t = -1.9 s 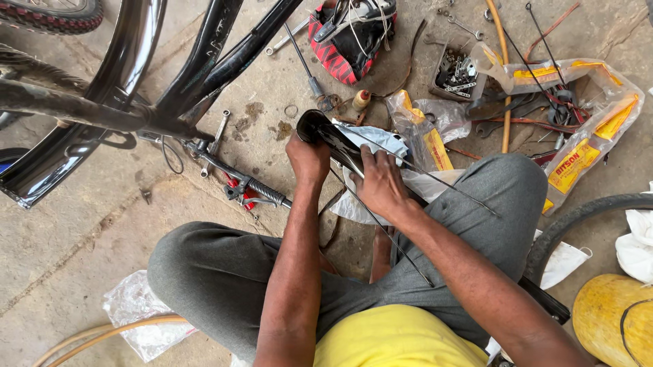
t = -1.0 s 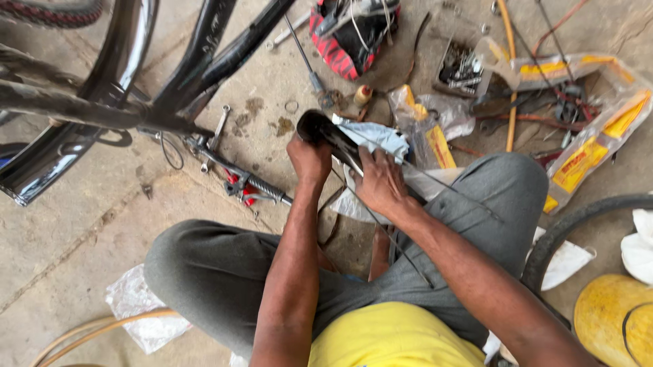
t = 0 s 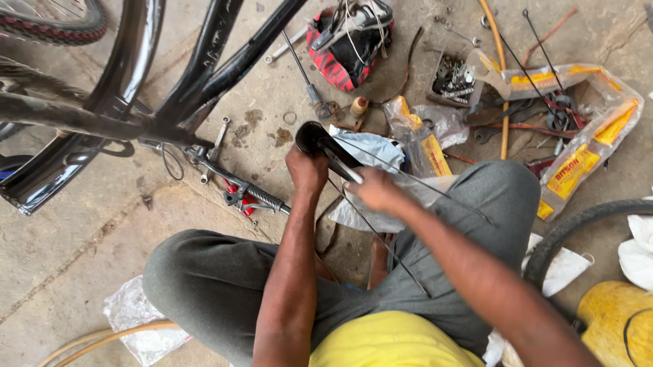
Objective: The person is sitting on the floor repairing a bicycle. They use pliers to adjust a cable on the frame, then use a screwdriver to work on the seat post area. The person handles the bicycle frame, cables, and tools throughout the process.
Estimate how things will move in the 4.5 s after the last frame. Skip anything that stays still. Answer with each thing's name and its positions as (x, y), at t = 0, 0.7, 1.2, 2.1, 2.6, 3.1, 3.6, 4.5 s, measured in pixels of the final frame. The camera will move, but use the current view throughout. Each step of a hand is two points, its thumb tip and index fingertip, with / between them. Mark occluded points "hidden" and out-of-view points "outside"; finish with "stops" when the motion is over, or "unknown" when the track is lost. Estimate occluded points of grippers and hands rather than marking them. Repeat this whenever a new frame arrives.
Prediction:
black mudguard with wire stays: (347, 165) (345, 163) (347, 164) (348, 169) (350, 165) (347, 169) (349, 170) (363, 185)
left hand: (318, 147)/(316, 133) (319, 151)/(317, 148) (316, 148)/(316, 142) (320, 152)/(320, 146) (319, 150)/(319, 147) (321, 145)/(321, 142) (326, 153)/(326, 142) (353, 111)/(342, 112)
right hand: (348, 184)/(356, 175) (348, 184)/(358, 156) (362, 189)/(363, 156) (351, 194)/(357, 174) (354, 190)/(364, 160) (349, 190)/(360, 163) (352, 189)/(352, 192) (358, 218)/(364, 188)

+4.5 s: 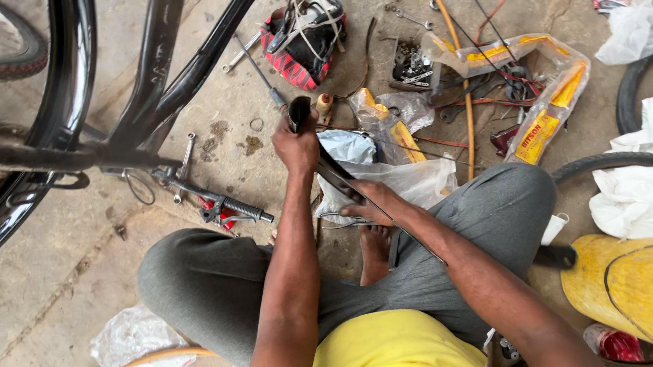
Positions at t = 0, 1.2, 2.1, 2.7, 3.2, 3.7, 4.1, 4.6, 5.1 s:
black mudguard with wire stays: (342, 181) (437, 129) (396, 143) hidden hidden hidden hidden hidden hidden
left hand: (316, 113)/(306, 115) (326, 127)/(313, 123) (279, 135)/(279, 130) outside unknown
right hand: (341, 215)/(341, 185) (379, 159)/(363, 149) (318, 122)/(320, 111) (43, 149)/(23, 120) unknown

